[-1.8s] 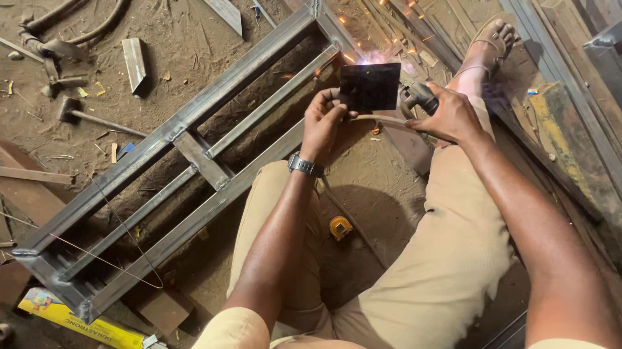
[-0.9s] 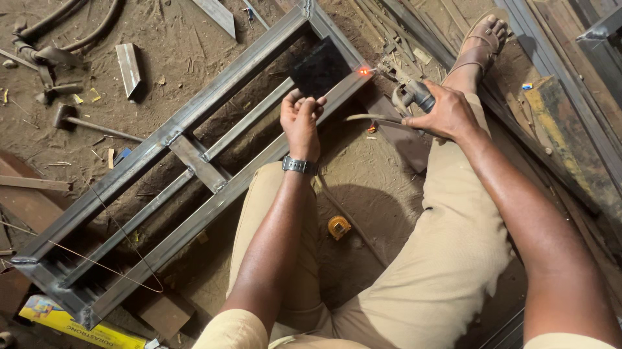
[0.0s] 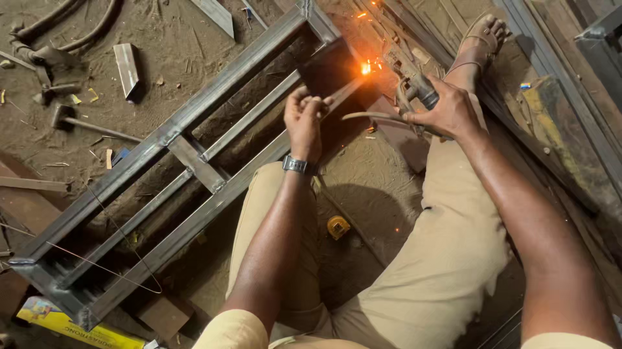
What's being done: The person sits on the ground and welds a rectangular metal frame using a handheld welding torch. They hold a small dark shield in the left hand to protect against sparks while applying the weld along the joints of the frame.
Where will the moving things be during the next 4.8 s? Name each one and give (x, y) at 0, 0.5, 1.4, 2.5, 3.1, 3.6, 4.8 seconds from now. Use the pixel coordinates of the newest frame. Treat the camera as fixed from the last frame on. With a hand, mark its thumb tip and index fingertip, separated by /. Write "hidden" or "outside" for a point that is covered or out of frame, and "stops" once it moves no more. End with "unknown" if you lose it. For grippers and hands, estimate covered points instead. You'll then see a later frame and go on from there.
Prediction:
small dark welding glass shield: (328, 68) (328, 66) (321, 65) (374, 85) (313, 69) (368, 83) (316, 68)
left hand: (318, 98)/(311, 88) (318, 97)/(310, 86) (312, 97)/(304, 88) (347, 106)/(347, 92) (307, 99)/(297, 92) (342, 103)/(340, 90) (309, 100)/(300, 91)
right hand: (406, 119)/(428, 76) (407, 120)/(429, 76) (408, 116)/(423, 81) (406, 121)/(425, 89) (406, 122)/(431, 78) stops

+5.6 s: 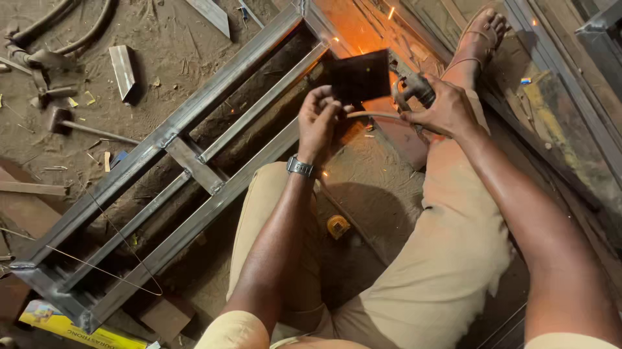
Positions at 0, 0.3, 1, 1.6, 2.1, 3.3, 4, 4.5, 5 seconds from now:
small dark welding glass shield: (360, 77) (319, 66) (316, 63) (373, 80) (317, 64) (370, 80) (311, 65) (362, 76) (374, 84)
left hand: (336, 105)/(333, 91) (311, 98)/(300, 90) (309, 96)/(300, 88) (346, 101)/(345, 85) (309, 95)/(300, 87) (344, 102)/(342, 85) (301, 97)/(292, 89) (336, 99)/(332, 84) (347, 102)/(345, 88)

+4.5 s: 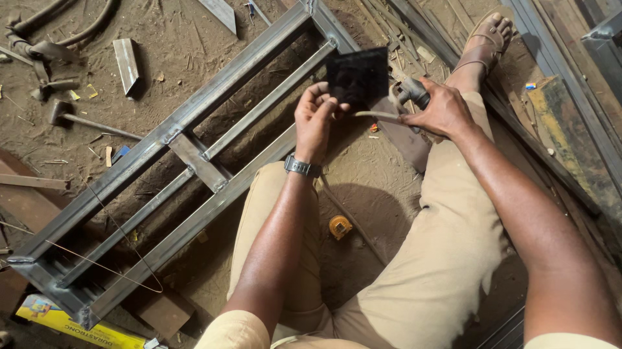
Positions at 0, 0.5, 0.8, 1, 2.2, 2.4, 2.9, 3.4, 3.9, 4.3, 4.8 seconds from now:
small dark welding glass shield: (358, 77) (370, 84) (340, 70) (323, 69) (358, 80) (315, 70) (300, 71) (343, 80) (354, 88) (325, 73) (305, 76)
welding torch (electrode holder): (411, 89) (413, 93) (412, 82) (411, 87) (406, 90) (403, 84) (396, 87) (395, 89) (397, 91) (392, 83) (394, 90)
left hand: (332, 100)/(329, 86) (344, 103)/(342, 89) (326, 99)/(320, 88) (315, 98)/(306, 89) (333, 104)/(329, 88) (307, 101)/(296, 90) (295, 103)/(285, 96) (321, 103)/(317, 90) (329, 105)/(328, 91) (313, 103)/(305, 91) (301, 104)/(292, 97)
right hand: (399, 120)/(423, 77) (397, 123)/(427, 74) (403, 116)/(420, 73) (402, 119)/(425, 73) (396, 119)/(417, 82) (392, 116)/(413, 71) (388, 120)/(408, 74) (387, 122)/(407, 76) (385, 122)/(408, 76) (385, 117)/(399, 78) (388, 122)/(406, 79)

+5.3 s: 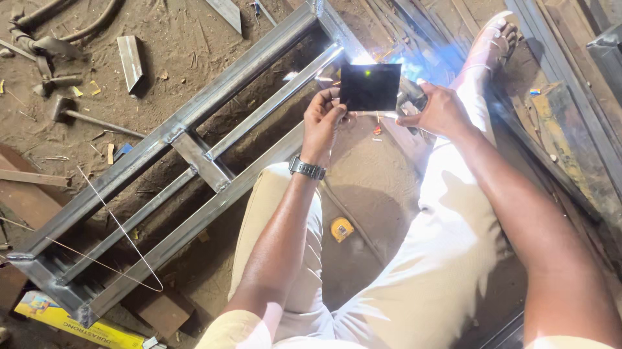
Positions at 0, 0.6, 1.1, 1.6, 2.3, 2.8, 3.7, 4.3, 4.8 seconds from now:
small dark welding glass shield: (370, 87) (324, 70) (339, 67) (370, 81) (313, 68) (353, 77) (312, 69) (355, 76) (371, 84)
left hand: (342, 106)/(341, 92) (313, 99)/(304, 90) (324, 99)/(317, 86) (344, 100)/(342, 86) (305, 100)/(297, 92) (328, 100)/(324, 86) (305, 99)/(296, 91) (332, 99)/(329, 87) (343, 103)/(340, 89)

